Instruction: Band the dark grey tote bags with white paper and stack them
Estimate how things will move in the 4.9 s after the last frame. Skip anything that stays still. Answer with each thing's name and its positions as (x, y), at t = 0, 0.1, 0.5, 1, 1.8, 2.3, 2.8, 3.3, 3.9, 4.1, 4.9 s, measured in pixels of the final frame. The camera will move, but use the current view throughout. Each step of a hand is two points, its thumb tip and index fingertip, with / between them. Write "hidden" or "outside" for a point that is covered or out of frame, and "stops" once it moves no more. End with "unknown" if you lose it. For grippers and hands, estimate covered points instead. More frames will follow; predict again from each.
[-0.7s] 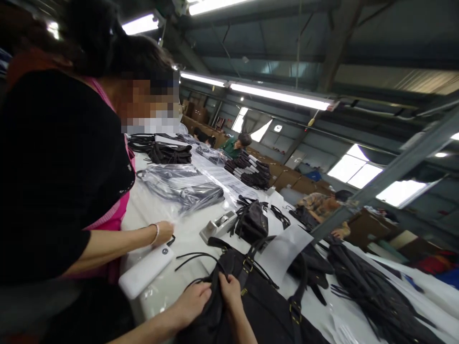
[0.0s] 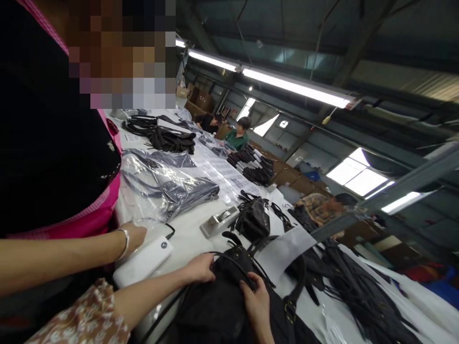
dark grey tote bag: (247, 311) (249, 309) (252, 308) (257, 318) (256, 316) (260, 320) (250, 315) (259, 318) (256, 335) (257, 341) outside
left hand: (212, 281)/(215, 270) (210, 271)/(213, 264) (239, 268)/(237, 275) (238, 263)/(237, 261) (237, 256)/(232, 250) (211, 307)/(220, 300) (205, 287)/(216, 302) (205, 304)/(203, 321) (227, 283)/(229, 278) (219, 254)/(217, 259) (205, 313)/(198, 328)
right hand: (242, 278)/(246, 273) (240, 278)/(247, 271) (235, 274)/(238, 265) (234, 282)/(237, 271) (231, 277)/(238, 270) (233, 269)/(238, 261) (225, 305)/(214, 310) (211, 291)/(209, 281) (223, 287)/(227, 273) (212, 289)/(220, 274) (203, 290)/(211, 272)

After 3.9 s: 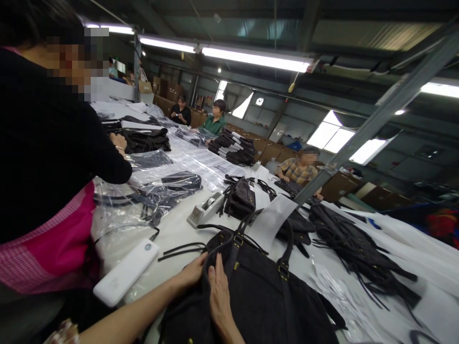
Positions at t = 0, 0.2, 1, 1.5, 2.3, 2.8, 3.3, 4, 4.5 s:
dark grey tote bag: (250, 296) (252, 301) (256, 320) (259, 329) outside outside outside outside (262, 340)
left hand: (217, 261)/(220, 256) (206, 238)/(206, 242) (197, 293)/(194, 308) (187, 283)/(193, 308) outside/(208, 319) outside/(203, 334) (203, 297)/(206, 270) outside/(206, 335) (193, 316)/(189, 306)
right hand: (214, 265)/(219, 253) (205, 271)/(213, 255) (198, 274)/(205, 256) (206, 312)/(206, 286) outside outside outside outside outside

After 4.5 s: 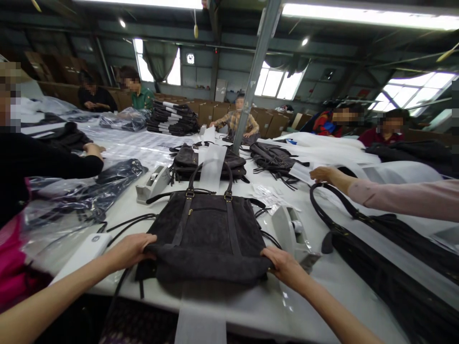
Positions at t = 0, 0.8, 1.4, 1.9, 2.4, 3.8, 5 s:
left hand: (154, 252)/(150, 249) (154, 252)/(152, 245) (192, 254)/(191, 246) (189, 244)/(184, 239) (194, 244)/(189, 240) (192, 278)/(206, 258) (195, 254)/(209, 236)
right hand: (268, 267)/(264, 260) (224, 258)/(235, 249) (254, 282)/(256, 261) (250, 256)/(259, 249) (236, 259)/(242, 241) (228, 255)/(232, 250) (253, 262)/(249, 257)

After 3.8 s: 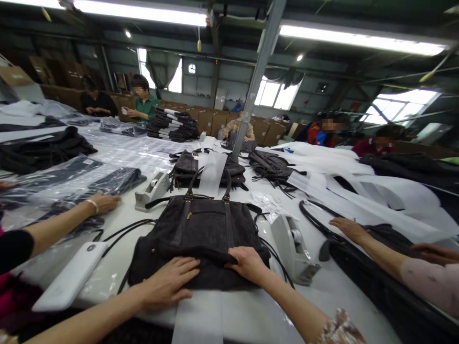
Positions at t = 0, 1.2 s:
left hand: (190, 289)/(204, 267) (192, 264)/(207, 245)
right hand: (226, 264)/(230, 259) (251, 271)/(247, 266)

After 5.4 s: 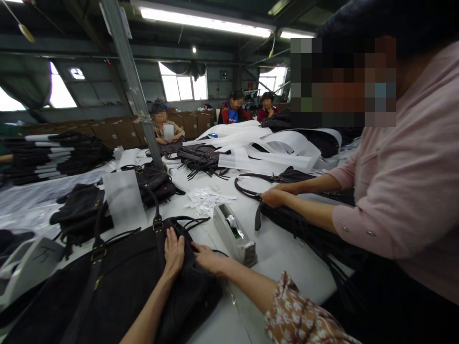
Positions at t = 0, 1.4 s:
dark grey tote bag: (118, 291) (114, 309)
left hand: (179, 237)/(171, 228) (193, 238)/(182, 229)

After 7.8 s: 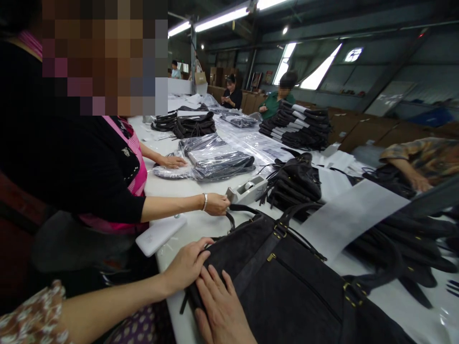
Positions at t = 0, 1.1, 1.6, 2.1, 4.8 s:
left hand: (207, 252)/(214, 245) (264, 230)/(261, 226) (267, 257)/(267, 234) (263, 224)/(261, 221) unknown

